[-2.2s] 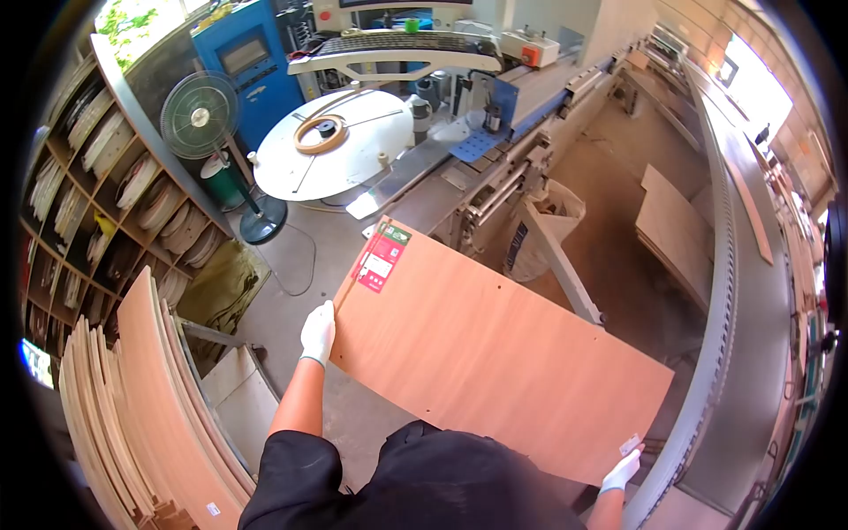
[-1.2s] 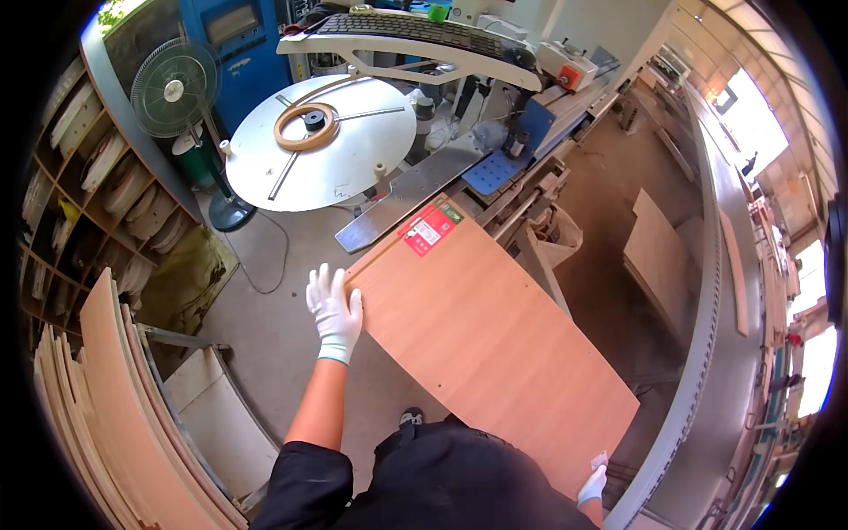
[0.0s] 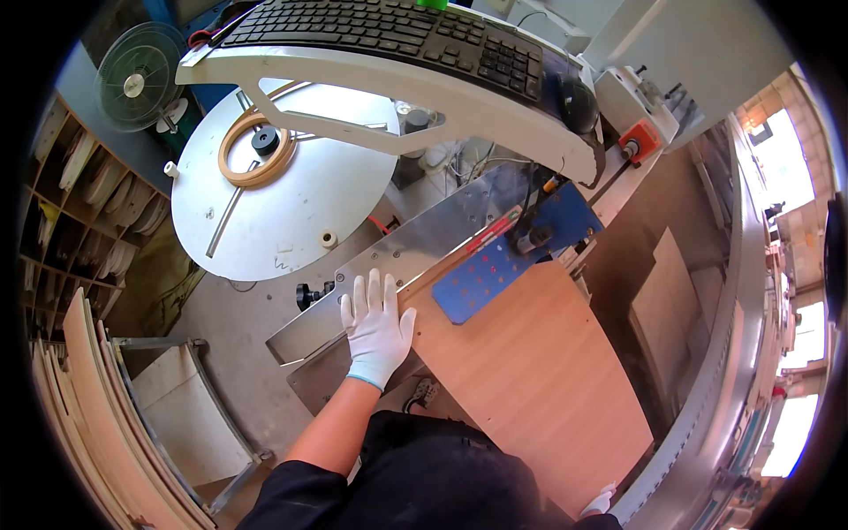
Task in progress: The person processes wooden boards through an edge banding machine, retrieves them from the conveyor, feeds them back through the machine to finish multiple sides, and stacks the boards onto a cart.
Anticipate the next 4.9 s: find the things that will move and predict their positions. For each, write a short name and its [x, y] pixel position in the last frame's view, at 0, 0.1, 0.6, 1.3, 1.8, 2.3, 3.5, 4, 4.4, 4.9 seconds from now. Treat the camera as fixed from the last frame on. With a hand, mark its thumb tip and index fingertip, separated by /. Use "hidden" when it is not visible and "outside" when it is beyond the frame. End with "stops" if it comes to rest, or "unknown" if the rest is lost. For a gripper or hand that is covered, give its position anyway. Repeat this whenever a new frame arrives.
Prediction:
wooden board with red and green label: [537, 371] [547, 361] [588, 318] [735, 267] stops
long grooved wooden board with white sticker: [726, 364] [726, 364] [726, 364] [726, 364] [726, 364] [726, 364] [726, 364] outside outside outside
left hand: [407, 310]/[385, 276] [412, 304]/[387, 271] [410, 302]/[385, 270] [372, 340]/[360, 310] [337, 388]/[324, 362] [360, 503]/[359, 499] outside outside outside outside
right hand: [609, 484]/[607, 477] [616, 474]/[614, 467] [635, 442]/[631, 444] [488, 487]/[492, 477] outside outside outside outside outside outside

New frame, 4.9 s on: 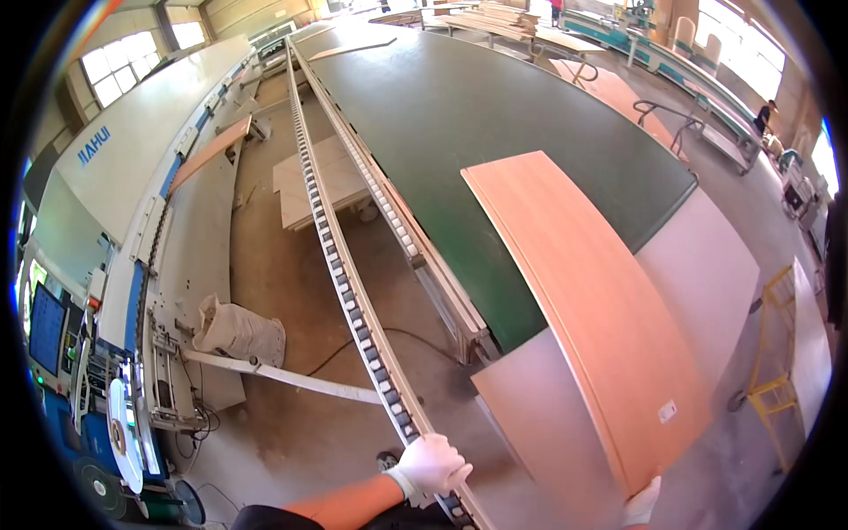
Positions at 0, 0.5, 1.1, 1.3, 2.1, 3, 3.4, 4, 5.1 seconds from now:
long grooved wooden board with white sticker: [596, 298] hidden hidden [341, 489] [376, 459] [403, 425] [422, 460] [381, 485] [109, 466]
left hand: [467, 465]/[447, 466] outside/[482, 518] [292, 484]/[317, 465] [257, 445]/[275, 428] [229, 451]/[250, 443] [178, 439]/[197, 439] [197, 436]/[208, 436] [221, 436]/[234, 442] [162, 482]/[166, 473]
right hand: [661, 461]/[651, 447] outside/[502, 514] [438, 522]/[440, 487] [487, 491]/[450, 467] [354, 510]/[344, 508] [589, 458]/[587, 449] [593, 431]/[587, 420] [684, 417]/[694, 401] [620, 415]/[621, 386]

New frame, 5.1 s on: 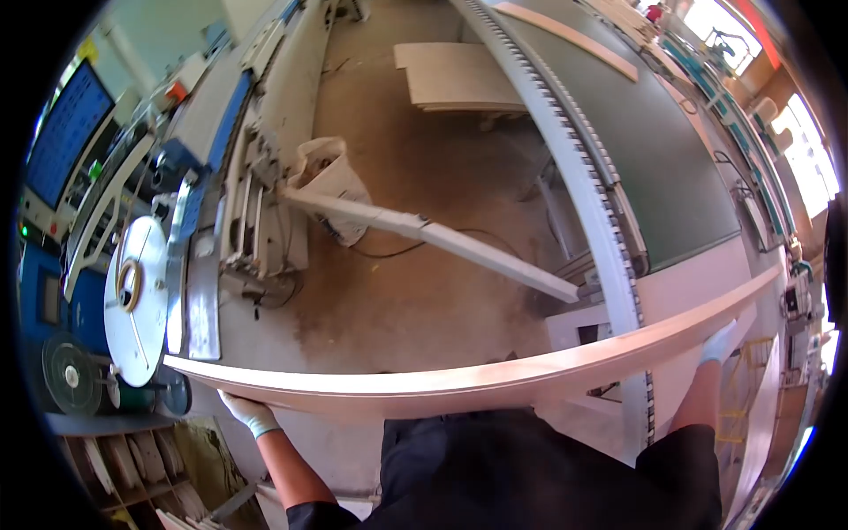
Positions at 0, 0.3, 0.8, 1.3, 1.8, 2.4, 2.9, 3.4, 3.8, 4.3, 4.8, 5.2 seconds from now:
long grooved wooden board with white sticker: [484, 384] [401, 354] [344, 348] [344, 354] [352, 333] [356, 249] [368, 194] [393, 60] stops
left hand: [222, 384]/[227, 369] [169, 394]/[177, 378] [176, 372]/[183, 372] [188, 384]/[190, 385] [222, 402]/[237, 394] [235, 321]/[250, 311] [234, 252]/[250, 250] [350, 366]/[356, 374] [322, 370]/[324, 376] [437, 331]/[433, 334] [634, 276]/[637, 265] [634, 274]/[631, 270]
right hand: [734, 311]/[727, 302] [686, 290]/[677, 281] [623, 293]/[613, 294] [625, 301]/[620, 302] [618, 280]/[612, 283] [591, 211]/[595, 213] [553, 167]/[564, 171] [498, 252]/[500, 257] [558, 321]/[556, 320] [636, 312]/[633, 320] [645, 312]/[635, 311] [660, 292]/[652, 287]

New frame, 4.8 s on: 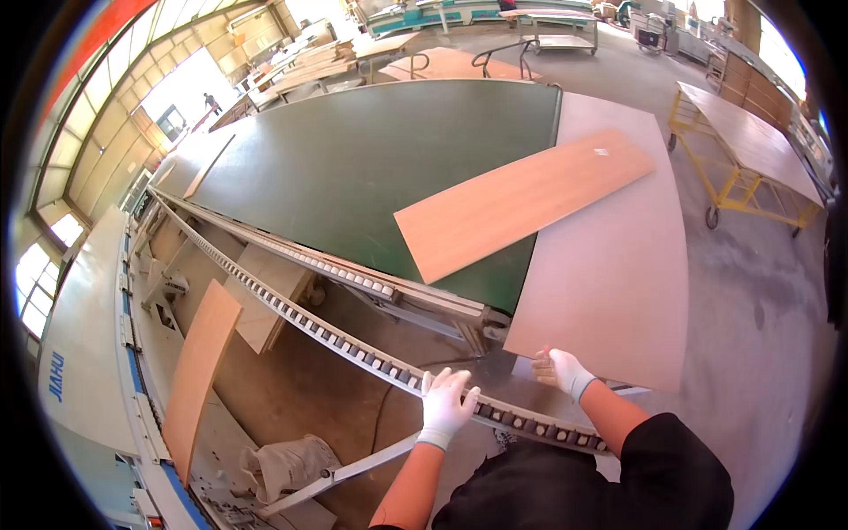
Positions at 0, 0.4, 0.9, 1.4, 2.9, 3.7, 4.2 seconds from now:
long wooden board with white sticker: [527, 199] [527, 199] [555, 214] [558, 237] hidden outside hidden
left hand: [473, 386]/[466, 372] [473, 383]/[467, 381] [471, 388]/[465, 387] [467, 312]/[471, 306] outside [587, 314]/[600, 322] [661, 472]/[659, 476]
right hand: [545, 347]/[535, 355] [549, 289]/[539, 290] [555, 290]/[547, 288] [621, 333]/[610, 335] outside outside outside

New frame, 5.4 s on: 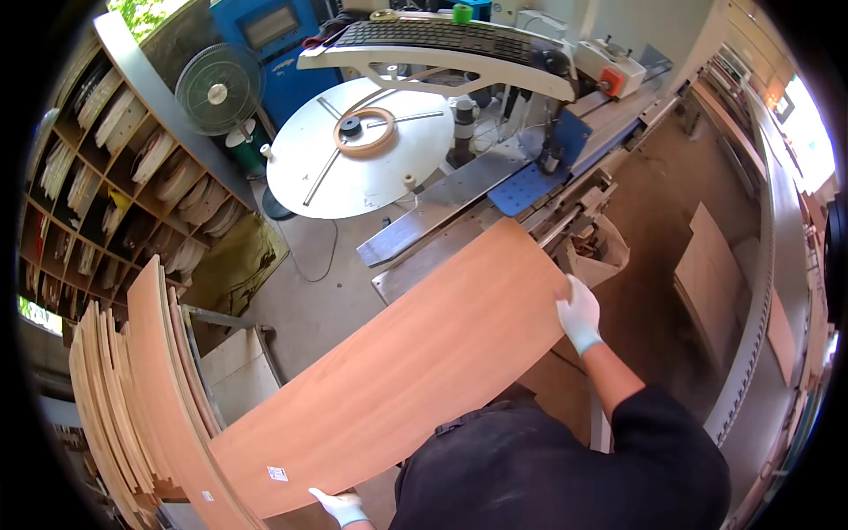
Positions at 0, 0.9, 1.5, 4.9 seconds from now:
long wooden board with white sticker: [398, 371] [468, 260] [442, 302] hidden
left hand: [308, 487]/[317, 471] [318, 443]/[328, 422] [331, 439]/[337, 423] unknown
right hand: [561, 293]/[571, 274] [583, 243]/[573, 243] [617, 216]/[601, 210] unknown

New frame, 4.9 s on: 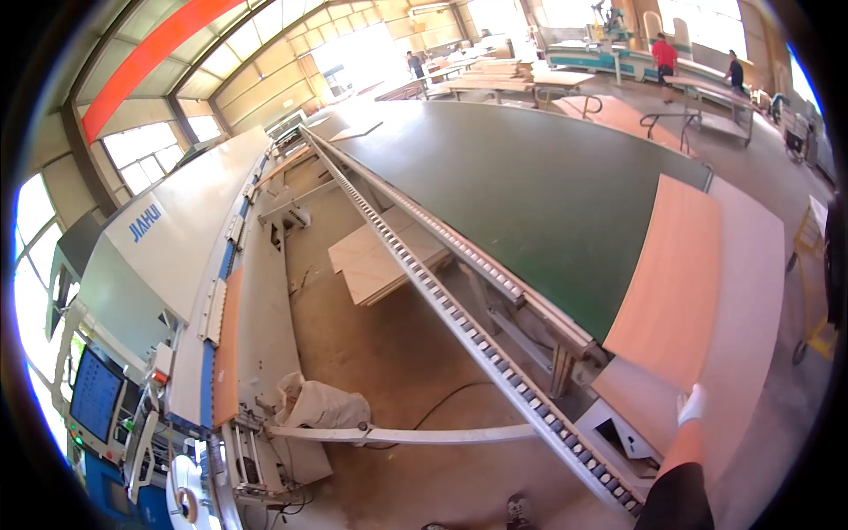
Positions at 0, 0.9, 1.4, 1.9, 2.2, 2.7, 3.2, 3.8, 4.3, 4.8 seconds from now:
plain wooden board: hidden [697, 318] [689, 368] [698, 414] [666, 478] outside [663, 503] outside outside outside

